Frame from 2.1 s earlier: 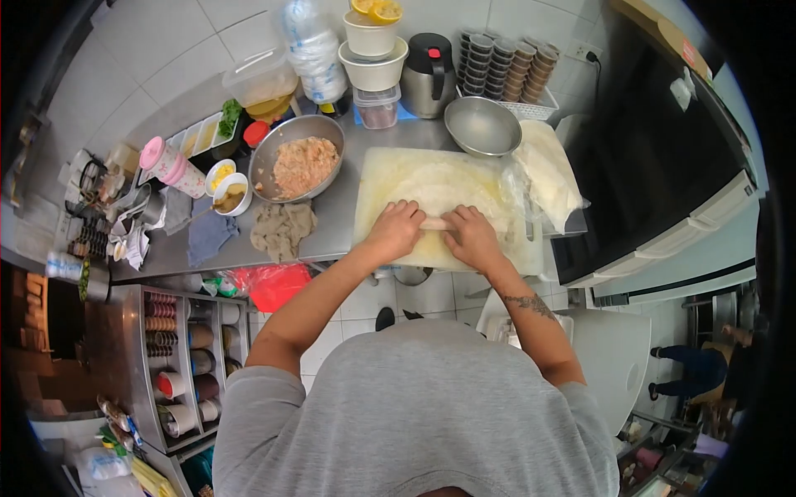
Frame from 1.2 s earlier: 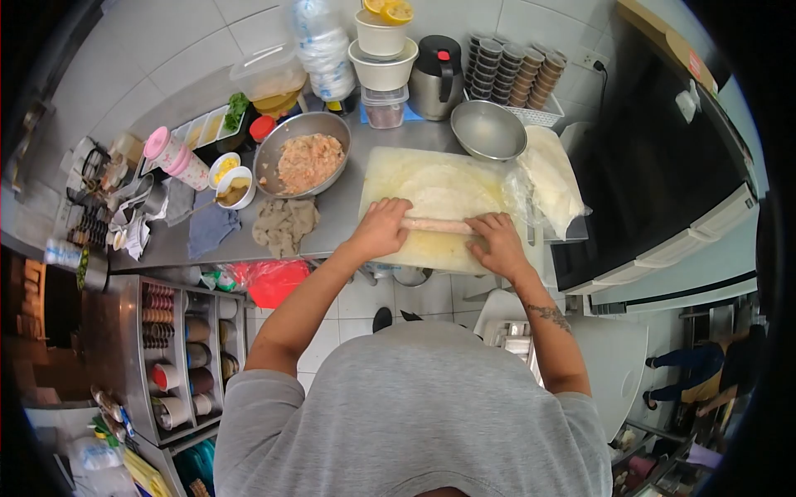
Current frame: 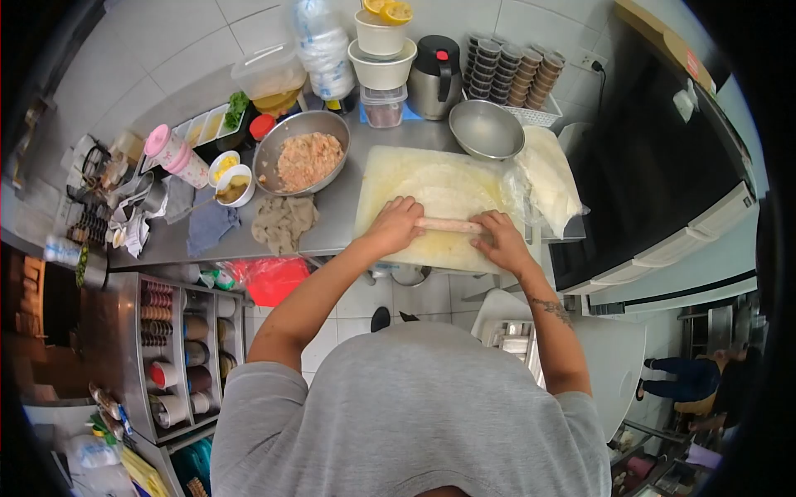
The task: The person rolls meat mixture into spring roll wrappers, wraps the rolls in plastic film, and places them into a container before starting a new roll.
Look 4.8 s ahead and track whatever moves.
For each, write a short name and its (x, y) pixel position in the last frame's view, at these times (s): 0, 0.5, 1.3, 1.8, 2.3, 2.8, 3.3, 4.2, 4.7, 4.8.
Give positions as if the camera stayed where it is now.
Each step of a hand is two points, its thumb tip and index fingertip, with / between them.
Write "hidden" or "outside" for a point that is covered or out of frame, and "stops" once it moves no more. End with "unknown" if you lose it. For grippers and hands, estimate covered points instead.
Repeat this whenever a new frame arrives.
long white spring roll: (444, 225) (441, 224) (441, 217) (440, 214) (440, 207) (440, 201) (441, 198) (442, 194) stops
left hand: (418, 232)/(419, 218) (431, 229)/(435, 216) (435, 224)/(444, 212) (428, 219)/(439, 212) (428, 214)/(440, 201) (426, 205)/(438, 193) (426, 205)/(444, 191) (412, 201)/(427, 187) (410, 198)/(424, 183) (410, 195)/(424, 181)
right hand: (476, 245)/(475, 222) (453, 231)/(451, 219) (461, 228)/(448, 210) (473, 220)/(466, 208) (460, 216)/(455, 201) (463, 209)/(458, 195) (460, 207)/(454, 190) (475, 206)/(463, 189) (476, 202)/(461, 184) (476, 200)/(461, 183)

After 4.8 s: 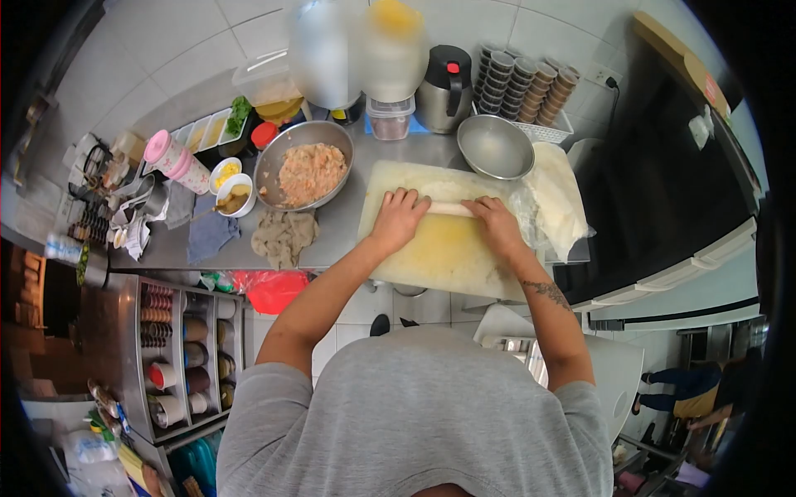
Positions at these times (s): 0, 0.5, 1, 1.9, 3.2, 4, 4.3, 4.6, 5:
long white spring roll: (446, 209) (447, 202) (452, 199) (448, 189) (462, 196) (492, 205) (485, 193) (489, 190) (503, 195)
left hand: (413, 214)/(428, 200) (413, 210)/(430, 195) (411, 204)/(430, 190) (420, 189)/(434, 174) (456, 186)/(453, 167) (493, 163)/(504, 153) (472, 166)/(497, 155) (482, 133)/(503, 127) (482, 156)/(490, 154)
right hand: (481, 222)/(466, 204) (478, 216)/(464, 198) (492, 207)/(491, 191) (461, 202)/(448, 182) (443, 200)/(455, 193) (467, 167)/(467, 176) (473, 148)/(469, 156) (483, 139)/(483, 155) (503, 138)/(508, 158)

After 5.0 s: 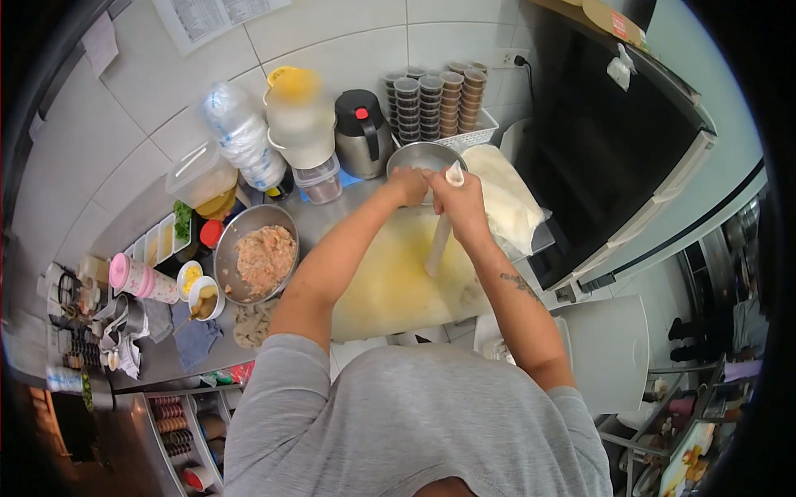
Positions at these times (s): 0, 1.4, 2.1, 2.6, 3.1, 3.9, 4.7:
long white spring roll: (444, 227) (426, 235) (435, 224) (446, 233) (417, 227) (416, 246) (411, 251)
left hand: (417, 187)/(424, 181) (413, 189)/(425, 177) (439, 236)/(431, 224) (411, 245)/(415, 227) (400, 230)/(408, 212) (400, 224)/(411, 211) (397, 234)/(399, 219)
right hand: (426, 172)/(437, 190) (406, 185)/(406, 192) (440, 157)/(440, 173) (506, 220)/(467, 220) (390, 254)/(397, 250) (388, 234)/(390, 230) (384, 247)/(387, 217)

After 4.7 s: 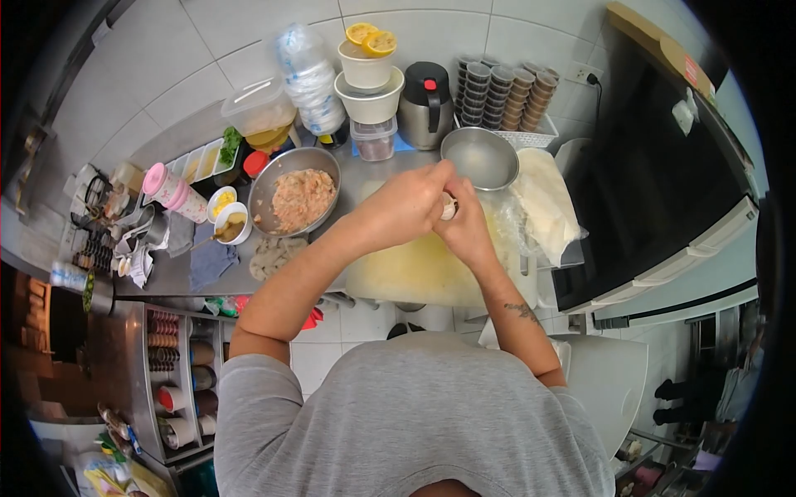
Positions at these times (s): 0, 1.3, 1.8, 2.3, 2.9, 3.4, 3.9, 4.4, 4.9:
long white spring roll: (448, 219) (473, 215) (465, 214) (457, 219) (444, 231) (441, 235) (439, 232) (445, 230) (420, 231)
left hand: (439, 197)/(444, 184) (471, 168)/(475, 166) (455, 173)/(482, 169) (424, 198)/(466, 178) (448, 185)/(452, 173) (445, 194)/(446, 188) (426, 196)/(442, 186) (427, 254)/(433, 231) (427, 241)/(437, 227)
right hand: (423, 209)/(432, 182) (468, 163)/(475, 180) (465, 160)/(460, 165) (447, 178)/(452, 184) (420, 198)/(421, 197) (422, 196)/(424, 193) (415, 193)/(418, 196) (482, 184)/(474, 182) (462, 240)/(462, 221)

